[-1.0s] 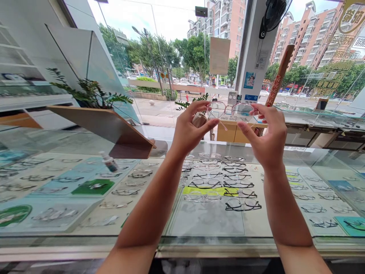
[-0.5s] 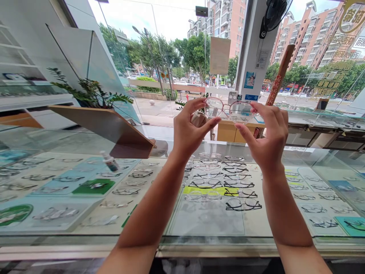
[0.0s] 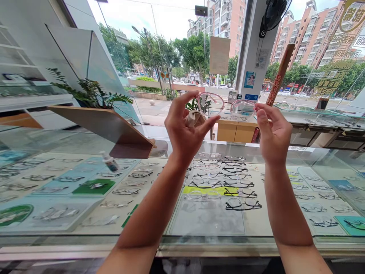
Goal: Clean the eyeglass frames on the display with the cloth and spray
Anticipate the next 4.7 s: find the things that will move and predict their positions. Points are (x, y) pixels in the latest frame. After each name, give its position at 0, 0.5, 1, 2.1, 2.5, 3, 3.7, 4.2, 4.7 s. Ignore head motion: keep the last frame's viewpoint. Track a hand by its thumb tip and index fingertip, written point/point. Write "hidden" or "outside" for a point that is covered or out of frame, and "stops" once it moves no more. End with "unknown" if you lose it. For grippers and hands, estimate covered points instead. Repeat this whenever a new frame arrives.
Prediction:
pink thin-rimmed eyeglasses: (227, 105) (228, 107) (227, 107) (227, 129) (241, 116) (211, 137) (187, 148) (184, 151) (184, 147)
beige cleaning cloth: (194, 119) (197, 120) (194, 119) (191, 146) (190, 153) (152, 163) (158, 148) (159, 150) (160, 151)
right hand: (258, 111)/(253, 105) (260, 109)/(247, 106) (255, 112)/(243, 111) (220, 137)/(218, 117) (231, 128)/(229, 118) (213, 146)/(220, 146) (195, 148)/(196, 148) (192, 149)/(193, 152) (193, 146)/(192, 148)

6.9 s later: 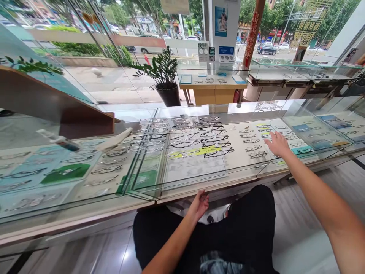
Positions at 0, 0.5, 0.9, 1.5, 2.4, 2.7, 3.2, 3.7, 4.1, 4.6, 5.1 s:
shallow white drawer: (205, 193) (220, 201) stops
glass display case door: (214, 179) (214, 179) (212, 184) (208, 206) (214, 216) stops
dark-rimmed eyeglasses: (218, 152) (218, 152) (218, 152) (218, 152) (218, 152) (221, 152) (225, 155) (249, 200) (239, 184) (239, 171) (238, 170)
dark-rimmed eyeglasses: (217, 146) (217, 146) (217, 146) (217, 146) (217, 146) (222, 145) (227, 148) (249, 189) (240, 176) (241, 165) (240, 163)
left hand: (206, 189)/(203, 192) (228, 251)/(226, 249) (214, 203)/(217, 196) (208, 221)/(211, 215) (214, 152)/(211, 144) (213, 151)/(211, 146) (215, 156)/(213, 154) (237, 204)/(239, 203) (234, 186)/(233, 184) (235, 171)/(232, 170) (236, 169)/(232, 167)
right hand: (264, 137)/(270, 131) (263, 136)/(268, 128) (262, 136)/(266, 128) (265, 124)/(266, 129) (274, 122)/(269, 126) stops

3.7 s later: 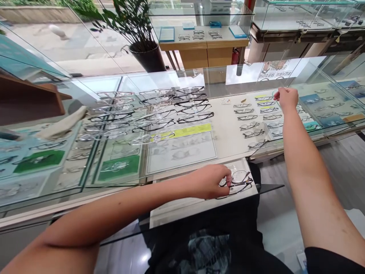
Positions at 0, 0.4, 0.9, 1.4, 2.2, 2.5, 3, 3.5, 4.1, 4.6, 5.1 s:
dark-rimmed eyeglasses: (236, 187) (230, 165) (233, 151) (231, 151) (228, 152) (228, 152) (231, 152) stops
dark-rimmed eyeglasses: (235, 180) (231, 160) (233, 146) (232, 145) (231, 140) (231, 139) (228, 139) stops
black-framed eyeglasses: (195, 118) (195, 118) (195, 118) (195, 118) (195, 118) (195, 118) (195, 118) (195, 118) (195, 118) (199, 117) (231, 168)
left hand: (224, 189)/(227, 188) (226, 167)/(225, 165) (228, 151)/(226, 149) (229, 150)/(226, 147) (226, 140)/(225, 145) (228, 142)/(226, 143) (228, 152)/(226, 155) (232, 163)/(232, 163) (201, 131)/(199, 134) (196, 123)/(194, 123) (222, 185)/(233, 172)

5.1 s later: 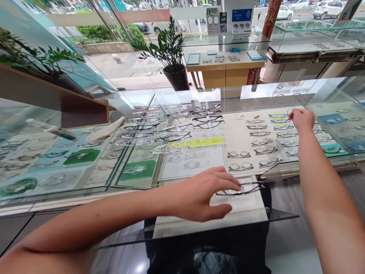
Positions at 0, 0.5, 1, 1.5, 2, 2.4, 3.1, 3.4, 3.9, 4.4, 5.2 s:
black-framed eyeglasses: (241, 189) (225, 167) (234, 146) stops
thin black-framed eyeglasses: (209, 123) (209, 123) (209, 123) (209, 123) (209, 123) (209, 123) (209, 123) (212, 122) (212, 122) (226, 158) (227, 148)
left hand: (230, 205)/(242, 191) (235, 184)/(235, 173) (239, 155)/(235, 149) (242, 155)/(237, 148) (243, 196)/(243, 195) (225, 171)/(224, 174) (212, 134)/(211, 126) (215, 135)/(212, 125) (215, 138)/(211, 126) (234, 193)/(234, 165) (237, 164)/(234, 151)

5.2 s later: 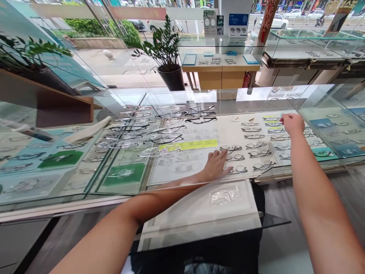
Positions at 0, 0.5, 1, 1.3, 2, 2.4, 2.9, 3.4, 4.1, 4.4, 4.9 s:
thin black-framed eyeglasses: (221, 151) (231, 137) stops
black rectangular eyeglasses: (201, 119) (201, 119) (201, 119) (201, 119) (201, 119) (205, 120) (205, 120) (241, 213) (232, 160) (228, 139) (222, 126)
left hand: (232, 167)/(229, 153) (236, 146)/(232, 141) (232, 150)/(231, 149) (237, 183)/(237, 183) (212, 147)/(209, 151) (208, 132)/(202, 127) (212, 132)/(204, 125) (233, 248)/(238, 208) (236, 178)/(234, 164) (231, 150)/(228, 141) (230, 131)/(225, 128)

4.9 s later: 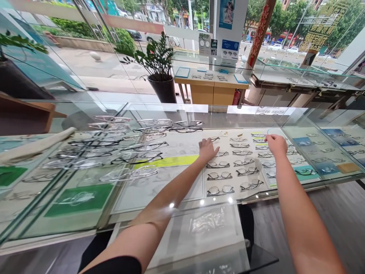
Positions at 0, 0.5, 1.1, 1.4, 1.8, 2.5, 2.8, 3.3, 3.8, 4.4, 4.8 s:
black rectangular eyeglasses: (210, 140) (217, 145) stops
left hand: (219, 146)/(214, 142) (227, 149)/(220, 150) (222, 149)/(217, 151) (221, 150)/(218, 150) (218, 153)/(218, 155) (221, 165)/(220, 168) (227, 210)/(224, 210) (207, 222)/(201, 226) (189, 137)/(185, 138) (187, 129)/(187, 124) (188, 127)/(186, 127)

